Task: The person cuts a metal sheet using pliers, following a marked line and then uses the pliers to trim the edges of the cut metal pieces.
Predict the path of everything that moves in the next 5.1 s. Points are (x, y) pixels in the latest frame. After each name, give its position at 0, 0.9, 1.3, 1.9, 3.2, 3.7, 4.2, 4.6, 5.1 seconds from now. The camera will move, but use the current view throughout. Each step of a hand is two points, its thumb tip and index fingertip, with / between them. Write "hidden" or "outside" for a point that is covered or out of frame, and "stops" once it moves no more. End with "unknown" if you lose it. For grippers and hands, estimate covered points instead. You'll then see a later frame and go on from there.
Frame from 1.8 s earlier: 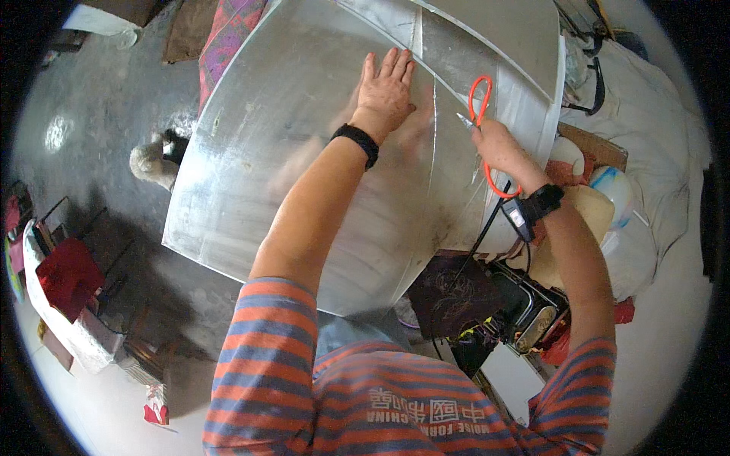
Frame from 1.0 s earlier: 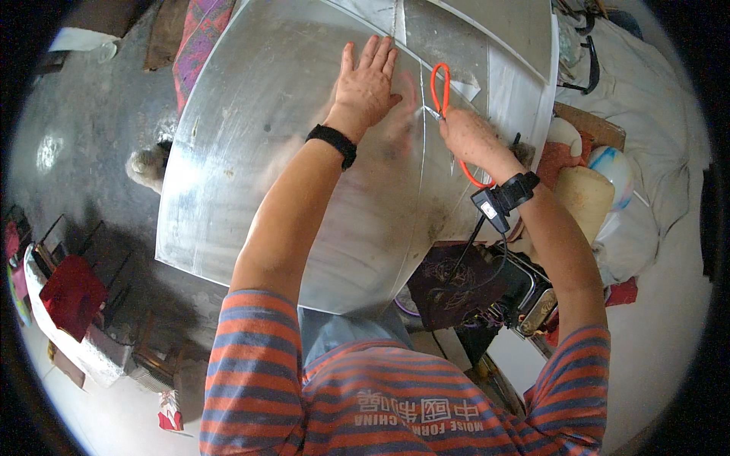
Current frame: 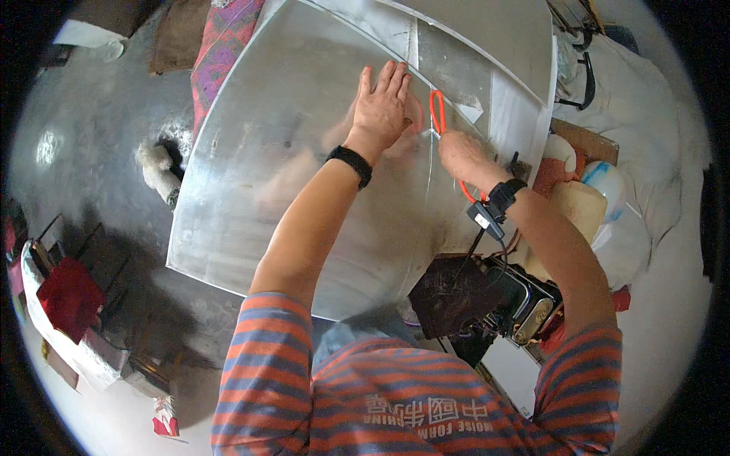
orange-handled metal snips: (444, 138) (480, 159) (459, 162) (452, 159) (455, 181) (450, 178) (442, 177) (450, 175) (450, 203)
large scored metal sheet: (319, 157) (324, 168) hidden hidden hidden (333, 167) (327, 168) (331, 168) hidden
left hand: (411, 115)/(408, 72) (414, 133)/(412, 87) unknown
right hand: (451, 148)/(454, 154) (476, 161)/(483, 168) (455, 164)/(461, 165) (454, 169)/(456, 171) (450, 182)/(458, 184) (449, 185)/(453, 187) (450, 189)/(455, 189) (448, 182)/(452, 185) (444, 204)/(451, 210)

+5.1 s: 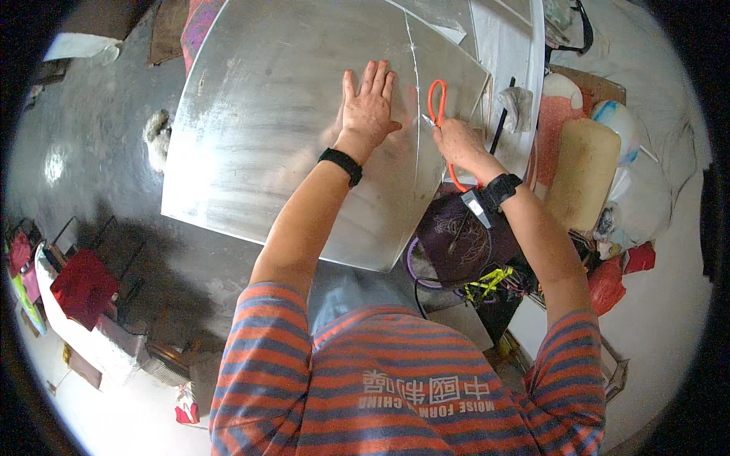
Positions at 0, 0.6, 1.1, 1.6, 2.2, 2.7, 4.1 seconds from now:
orange-handled metal snips: (440, 129) (432, 124) (435, 126) (440, 149) (432, 148) (428, 144) (426, 161)
right hand: (434, 129)/(443, 136) (436, 138)/(438, 140) (439, 138)/(442, 142) (432, 149)/(439, 154) (433, 156)/(436, 159) (425, 152)/(434, 159) (423, 165)/(431, 172)

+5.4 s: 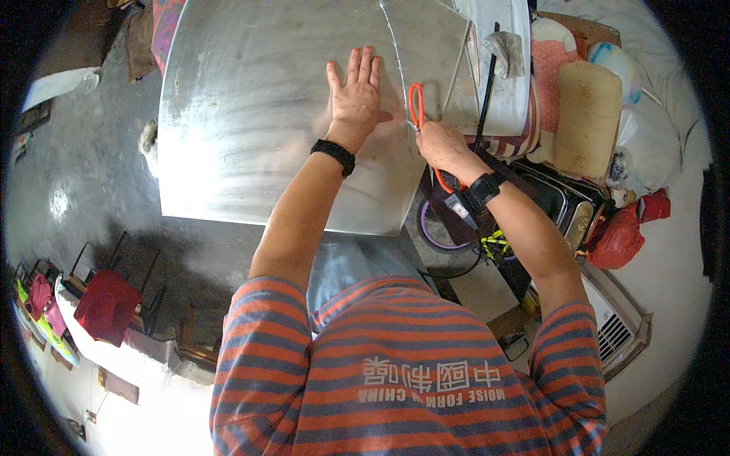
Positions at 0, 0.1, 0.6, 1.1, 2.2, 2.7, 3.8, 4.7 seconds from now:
orange-handled metal snips: (421, 132) (419, 132) (417, 127) (424, 145) (417, 141) (430, 150) (429, 109) (436, 118)
large scored metal sheet: hidden hidden hidden (304, 88) (302, 90) (299, 89) (297, 62) (294, 56)
right hand: (420, 139)/(427, 143) (420, 143)/(426, 145) (418, 139)/(423, 141) (419, 150)/(428, 151) (418, 152)/(423, 155) (426, 154)/(433, 155) (424, 112)/(432, 115) (428, 118)/(437, 119)

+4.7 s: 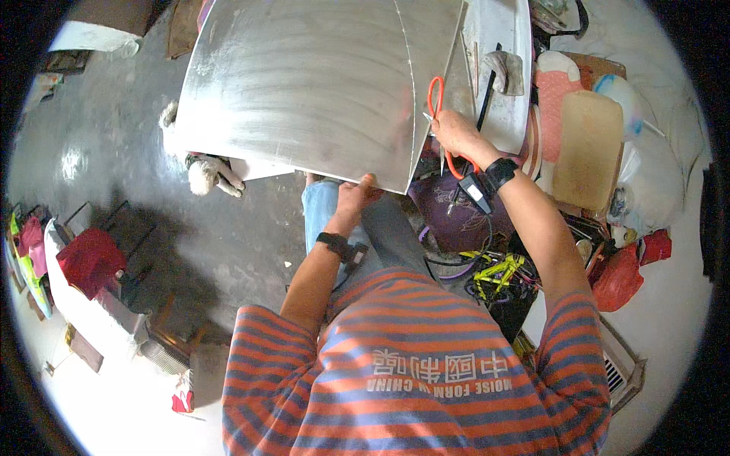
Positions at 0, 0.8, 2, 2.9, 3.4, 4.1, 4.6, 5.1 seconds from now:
orange-handled metal snips: (437, 123) (430, 129) (431, 128) (431, 149) (427, 146) (440, 155) (439, 136) (433, 139)
large scored metal sheet: (317, 51) (316, 58) (315, 55) (319, 60) (320, 61) (322, 65) (323, 51) (320, 54)
left hand: (372, 175)/(374, 179) (370, 174)/(372, 176) (375, 172)/(379, 178) (374, 172)/(377, 179) (373, 174)/(376, 180) (376, 178)/(379, 183) (383, 158)/(386, 163) (381, 157)/(385, 163)
right hand: (428, 121)/(438, 125) (424, 129)/(433, 137) (425, 134)/(430, 138) (425, 147)/(433, 154) (423, 147)/(430, 153) (435, 154)/(443, 160) (435, 136)/(441, 142) (431, 140)/(438, 146)

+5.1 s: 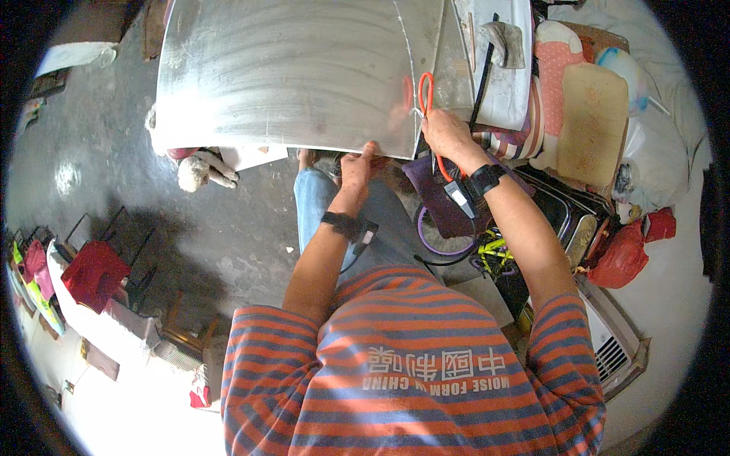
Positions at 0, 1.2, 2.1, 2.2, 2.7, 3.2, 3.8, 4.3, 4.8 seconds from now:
orange-handled metal snips: (427, 119) (439, 130) (425, 126) (422, 126) (432, 143) (427, 143) (421, 136) (434, 152) (426, 158)
left hand: (372, 142)/(377, 147) (374, 133)/(379, 141) (379, 139)/(381, 146) (378, 141)/(381, 148) (376, 140)/(379, 146) (389, 143)/(390, 152) (389, 148)/(389, 154) (388, 141)/(390, 154) (392, 142)/(394, 155)
right hand: (425, 121)/(433, 126) (431, 130)/(438, 134) (425, 135)/(427, 134) (420, 133)/(425, 134) (427, 145)/(435, 149) (424, 145)/(431, 149) (422, 145)/(424, 147) (426, 152)/(434, 156) (423, 159)/(431, 165)

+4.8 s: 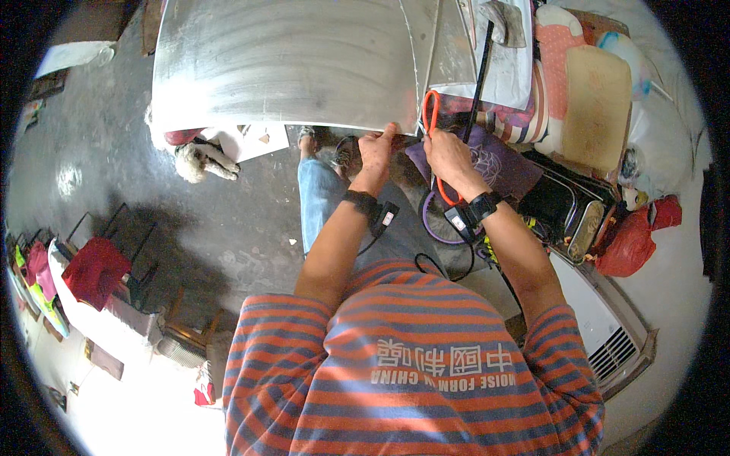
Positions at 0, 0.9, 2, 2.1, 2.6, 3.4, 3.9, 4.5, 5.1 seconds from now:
orange-handled metal snips: (430, 137) (426, 135) (460, 74) (458, 74) (479, 88) (473, 187) (444, 206) (443, 240) (408, 243)
large scored metal sheet: (297, 28) (299, 27) (313, 25) (314, 24) (300, 8) stops
left hand: (395, 122)/(397, 136) (395, 120)/(397, 131) (392, 127)/(393, 125) (393, 127)/(394, 124) (401, 148)/(403, 143) (446, 182)/(427, 151) (425, 207)/(401, 178) (421, 237)/(413, 197) (371, 238)/(364, 225)
right hand: (427, 138)/(435, 145) (421, 137)/(426, 141) (448, 77)/(453, 68) (447, 80)/(458, 67) (478, 99)/(476, 95) (481, 207)/(464, 204) (451, 219)/(430, 215) (447, 256)/(436, 278) (491, 290)/(449, 284)

